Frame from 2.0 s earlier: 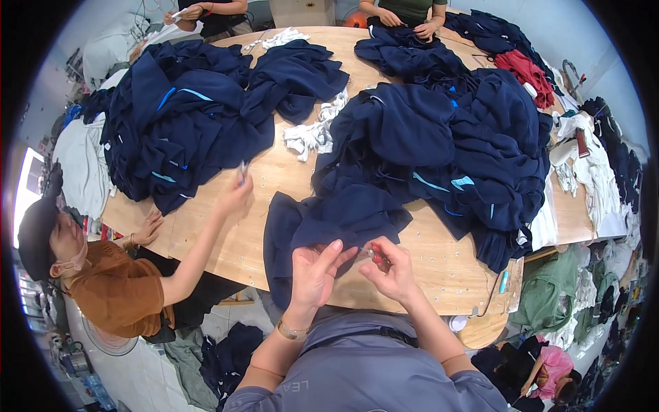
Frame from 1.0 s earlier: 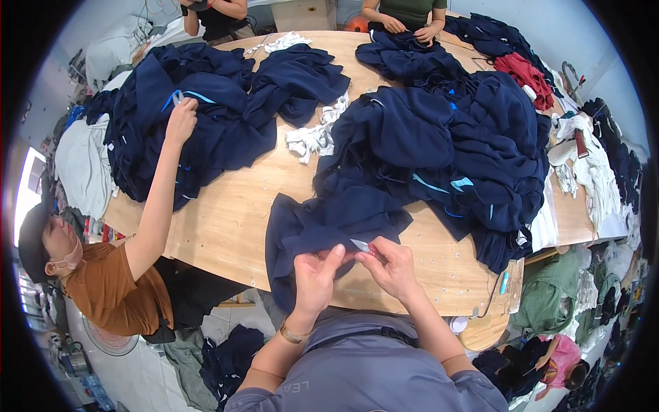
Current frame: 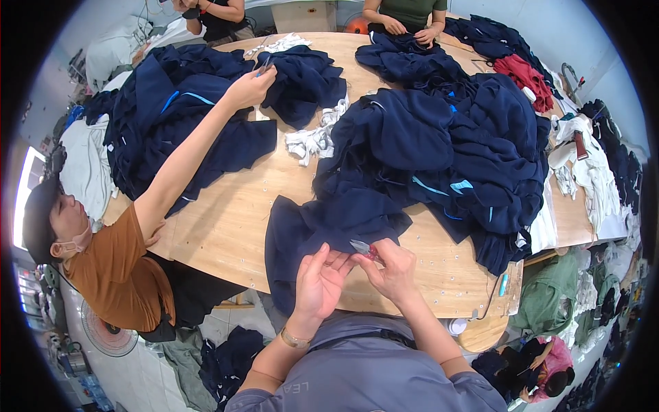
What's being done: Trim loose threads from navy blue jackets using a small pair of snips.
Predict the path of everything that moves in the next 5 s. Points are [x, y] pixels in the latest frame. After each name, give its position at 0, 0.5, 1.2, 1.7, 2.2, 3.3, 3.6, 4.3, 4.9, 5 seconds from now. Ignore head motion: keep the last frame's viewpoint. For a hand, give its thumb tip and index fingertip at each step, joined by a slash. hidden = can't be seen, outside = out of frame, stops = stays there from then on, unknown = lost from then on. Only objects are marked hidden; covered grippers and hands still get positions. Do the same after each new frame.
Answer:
red-handled thread snips: [369, 250] [366, 251] [367, 250] [381, 243] [362, 297] [375, 254] [366, 290] [386, 259] [381, 253] [386, 247]
navy garment with white stripes: [329, 232] [329, 231] [330, 232] [330, 232] [329, 232] [328, 233] [327, 231] [326, 232] [315, 236] [318, 234]
left hand: [322, 246]/[335, 248] [321, 245]/[331, 251] [317, 246]/[329, 250] [321, 245]/[336, 254] [324, 245]/[340, 258] [325, 249]/[342, 258] [324, 247]/[337, 255] [331, 245]/[341, 246] [341, 247]/[347, 250] [346, 248]/[343, 249]
right hand: [354, 257]/[374, 256] [352, 256]/[373, 256] [353, 257]/[373, 256] [360, 255]/[374, 251] [350, 279]/[348, 260] [349, 248]/[352, 230] [347, 270]/[347, 265] [359, 246]/[360, 242] [359, 246]/[360, 236] [366, 241]/[365, 239]

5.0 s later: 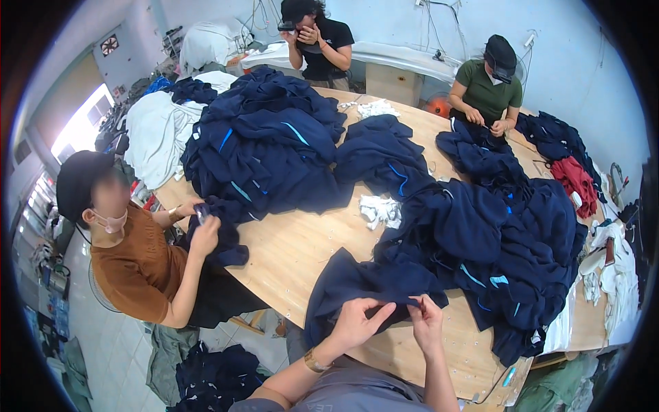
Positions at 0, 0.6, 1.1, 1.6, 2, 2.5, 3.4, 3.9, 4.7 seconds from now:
red-handled thread snips: [423, 314] [440, 288] [432, 282] [418, 294] [411, 306] [411, 306] [427, 292] [438, 290] [407, 307]
navy garment with white stripes: [371, 287] [384, 296] [386, 294] [389, 290] stops
left hand: [392, 306]/[387, 307] [378, 274]/[380, 280] [381, 273]/[380, 280] [389, 287]/[382, 278] [390, 286]/[382, 277] [390, 289]/[381, 280] [388, 283]/[379, 274] [390, 287]/[387, 280] [388, 283]/[386, 273]
right hand: [408, 305]/[408, 303] [419, 293]/[412, 279] [413, 291]/[410, 276] [417, 288]/[413, 286] [404, 309]/[416, 313] [399, 311]/[415, 313] [401, 304]/[414, 305] [412, 299]/[426, 301] [394, 313]/[416, 318]

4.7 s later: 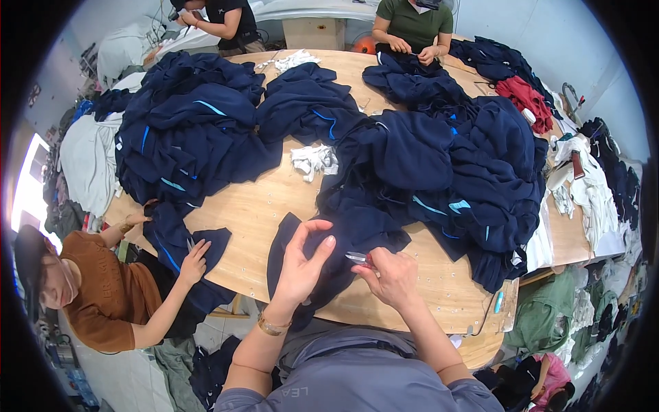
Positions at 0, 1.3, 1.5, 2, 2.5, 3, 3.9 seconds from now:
red-handled thread snips: [364, 260] [383, 236] [389, 227] [383, 223] [436, 225] [441, 231] [447, 181]
navy garment with white stripes: [338, 245] [335, 250] [334, 250] [331, 250] [336, 254] [338, 248] [295, 233]
left hand: [333, 240]/[329, 228] [329, 236]/[335, 241] [333, 236]/[332, 239] [333, 234]/[331, 227] [314, 271]/[296, 271] [293, 250]/[306, 244] [228, 174]/[211, 155]
right hand: [351, 269]/[377, 268] [362, 248]/[373, 245] [358, 246]/[377, 244] [355, 237]/[372, 239] [418, 221]/[426, 230] [423, 231]/[430, 237] [414, 178]/[430, 184]

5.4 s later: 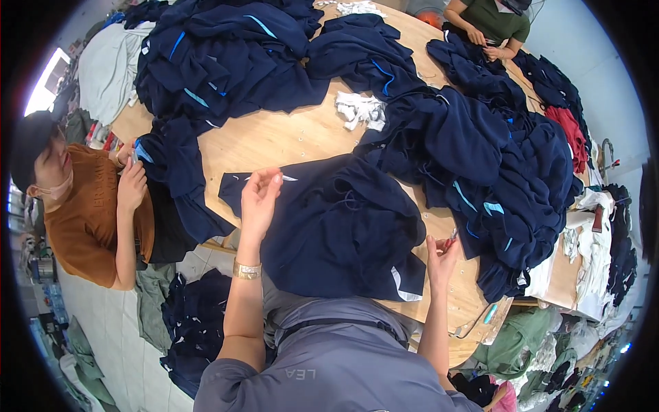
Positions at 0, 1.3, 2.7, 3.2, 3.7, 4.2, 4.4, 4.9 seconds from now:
red-handled thread snips: [451, 240] [427, 183] [421, 219] [417, 209] [432, 196] [407, 192] [391, 195] [414, 187]
left hand: [278, 177]/[279, 172] [369, 204]/[365, 172] [353, 202]/[369, 189] [359, 193]/[366, 189] [356, 205]/[358, 196] [352, 207]/[357, 195] stops
right hand: [431, 236]/[441, 243] [405, 194]/[419, 195] [401, 219]/[412, 217] [395, 203]/[408, 208] [410, 195]/[419, 202] [383, 199]/[393, 197] [368, 209]/[383, 205] [388, 198]/[401, 201]

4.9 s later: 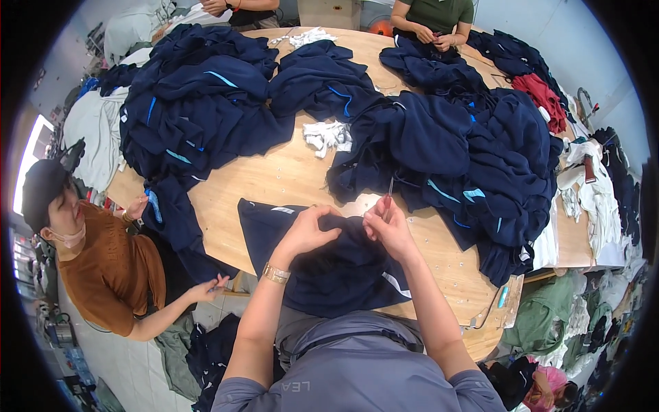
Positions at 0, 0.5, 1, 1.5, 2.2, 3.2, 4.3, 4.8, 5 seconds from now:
red-handled thread snips: [388, 197] [397, 193] [367, 219] [364, 216] [344, 236] [345, 257] [424, 230] [440, 231] [438, 234]
navy garment with white stripes: [329, 260] [333, 260] [331, 260] [332, 259] [326, 252] [328, 259] [325, 255] [339, 242] [342, 242]
left hand: [338, 232]/[338, 218] [356, 212]/[351, 209] [354, 201]/[346, 198] [349, 195]/[343, 196] [320, 263]/[315, 257] [328, 242]/[322, 240] [215, 258]/[218, 257] [272, 233]/[286, 225] [263, 238]/[290, 226]
right hand: [365, 213]/[379, 212] [375, 202]/[382, 203] [361, 223]/[374, 229] [358, 219]/[371, 224] [332, 249]/[341, 246] [336, 259]/[351, 270] [405, 234]/[416, 239] [421, 233]/[428, 234] [432, 235]/[425, 227]

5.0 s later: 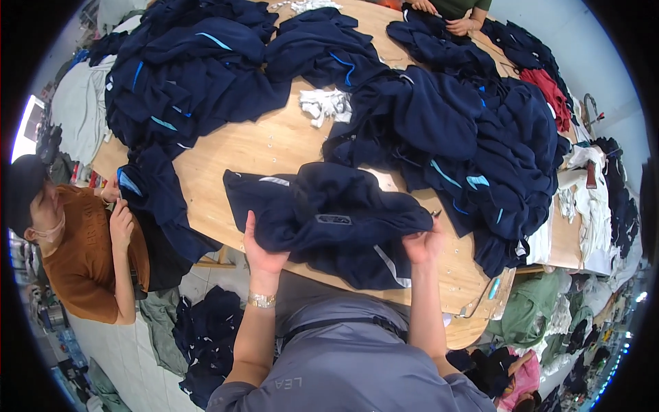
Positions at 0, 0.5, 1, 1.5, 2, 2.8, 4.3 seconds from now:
red-handled thread snips: [436, 217] [434, 227] [449, 223] [325, 192] [373, 200] [373, 193] [374, 209]
navy garment with white stripes: [335, 218] [332, 226] [326, 226] [331, 225] [329, 227] [329, 233] [327, 239]
left hand: [250, 212]/[279, 200] [264, 231]/[263, 226] [273, 221]/[274, 221] [313, 214]/[300, 203] [318, 220]/[307, 201] [324, 226]/[313, 212] [336, 235]/[338, 220]
right hand: [429, 217]/[422, 209] [421, 224]/[415, 220] [428, 217]/[435, 222] [311, 209]/[328, 196] [345, 208]/[361, 209] [342, 205]/[357, 205] [362, 219]/[382, 212]

